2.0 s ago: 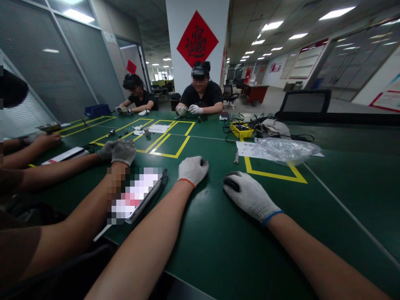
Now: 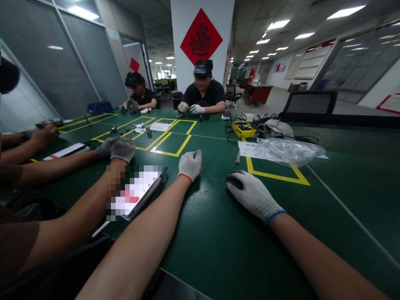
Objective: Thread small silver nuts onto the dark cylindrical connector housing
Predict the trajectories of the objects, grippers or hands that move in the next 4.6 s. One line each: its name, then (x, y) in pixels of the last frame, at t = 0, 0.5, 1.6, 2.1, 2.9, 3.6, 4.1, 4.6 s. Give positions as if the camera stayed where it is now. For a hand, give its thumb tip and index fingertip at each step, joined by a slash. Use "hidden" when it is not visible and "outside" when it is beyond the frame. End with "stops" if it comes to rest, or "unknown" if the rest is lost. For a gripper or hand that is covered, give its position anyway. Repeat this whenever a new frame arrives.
right hand: (228, 182)/(224, 180) (227, 186)/(220, 177) (217, 194)/(223, 172) (213, 199)/(218, 176) (211, 203)/(220, 177) unknown

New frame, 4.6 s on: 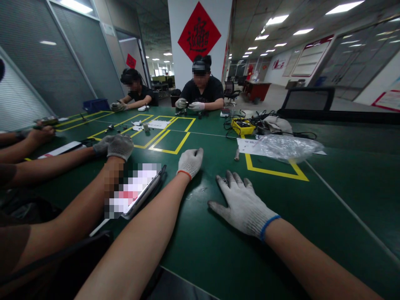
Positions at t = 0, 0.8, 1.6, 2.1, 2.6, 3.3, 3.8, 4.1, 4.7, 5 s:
left hand: (202, 148)/(201, 161) (193, 149)/(181, 142) (196, 151)/(189, 146) (198, 152)/(195, 151) (198, 152)/(195, 151) (198, 152)/(197, 153) (198, 152)/(197, 153) stops
right hand: (207, 202)/(217, 176) (213, 187)/(222, 171) (213, 187)/(222, 172) (213, 188)/(221, 173) (209, 194)/(218, 173) (208, 194)/(223, 169) (214, 191)/(233, 171) (211, 193)/(228, 172) (208, 194)/(223, 170) (207, 195)/(220, 172)

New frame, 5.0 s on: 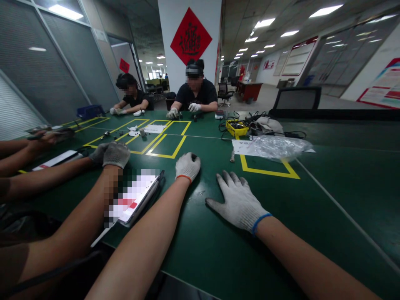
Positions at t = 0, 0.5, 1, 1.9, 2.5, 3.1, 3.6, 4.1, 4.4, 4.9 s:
dark cylindrical connector housing: (194, 157) (193, 158) (194, 159) (200, 160) hidden hidden (234, 168) (238, 171) stops
left hand: (196, 158)/(195, 159) (196, 158)/(195, 159) (196, 159)/(196, 160) (201, 161)/(200, 159) (189, 160)/(180, 153) (189, 157)/(185, 153) (222, 174)/(222, 162) (217, 182)/(217, 181) (218, 184)/(222, 179) (219, 185)/(223, 184)
right hand: (205, 198)/(217, 174) (207, 197)/(220, 175) (204, 203)/(211, 179) (205, 202)/(211, 178) (205, 196)/(211, 175) (219, 176)/(229, 162) (229, 172)/(228, 160) (230, 177)/(230, 171) stops

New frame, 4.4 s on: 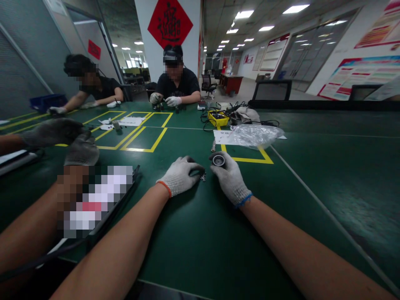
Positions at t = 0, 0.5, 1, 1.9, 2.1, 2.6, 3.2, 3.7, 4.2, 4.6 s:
dark cylindrical connector housing: (218, 160) (216, 161) (214, 164) (211, 169) (210, 170) (211, 168) (213, 166) (216, 163) (213, 167) (211, 167)
small silver nut: hidden hidden (205, 158) hidden hidden hidden hidden (213, 162) hidden hidden
left hand: (200, 175)/(204, 170) (200, 176)/(204, 176) (202, 159)/(202, 158) (209, 171)/(209, 172) (208, 171)/(207, 172) (208, 167)/(210, 171) (208, 168)/(214, 167) (207, 164)/(213, 161) (210, 169)/(213, 171) (208, 168)/(211, 170)
right hand: (211, 167)/(211, 160) (210, 169)/(209, 161) (207, 172)/(208, 166) (205, 177)/(205, 174) (204, 176)/(205, 174) (205, 175)/(205, 173) (206, 173)/(205, 169) (208, 168)/(209, 164) (207, 172)/(205, 167) (206, 170)/(204, 167)

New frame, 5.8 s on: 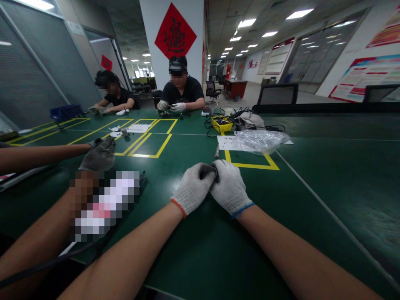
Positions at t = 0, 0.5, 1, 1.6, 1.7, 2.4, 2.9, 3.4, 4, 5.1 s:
left hand: (212, 172)/(214, 176) (210, 173)/(213, 174) (214, 175)/(217, 175) (208, 167)/(209, 162) (209, 166)/(208, 161) (214, 172)/(213, 164) (215, 172)/(216, 166) (212, 172)/(215, 165) (214, 175)/(221, 158) (167, 147)/(153, 143)

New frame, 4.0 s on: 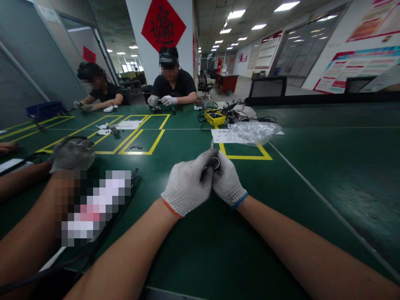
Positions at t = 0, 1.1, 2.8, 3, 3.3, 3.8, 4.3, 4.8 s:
dark cylindrical connector housing: (215, 163) (211, 163) (222, 156) (221, 156) (221, 157) (222, 156) stops
bunch of small silver nuts: (136, 148) (136, 148) (136, 148) (136, 148) (136, 148) (136, 148) (198, 181) (195, 172)
left hand: (209, 169)/(215, 151) (160, 143)/(144, 139) (172, 136)/(165, 141) (178, 137)/(179, 143) (189, 144)/(201, 154) (195, 136)/(203, 144) (202, 141)/(214, 155) (180, 142)/(192, 145)
right hand: (206, 166)/(206, 163) (208, 167)/(207, 164) (215, 159)/(217, 154) stops

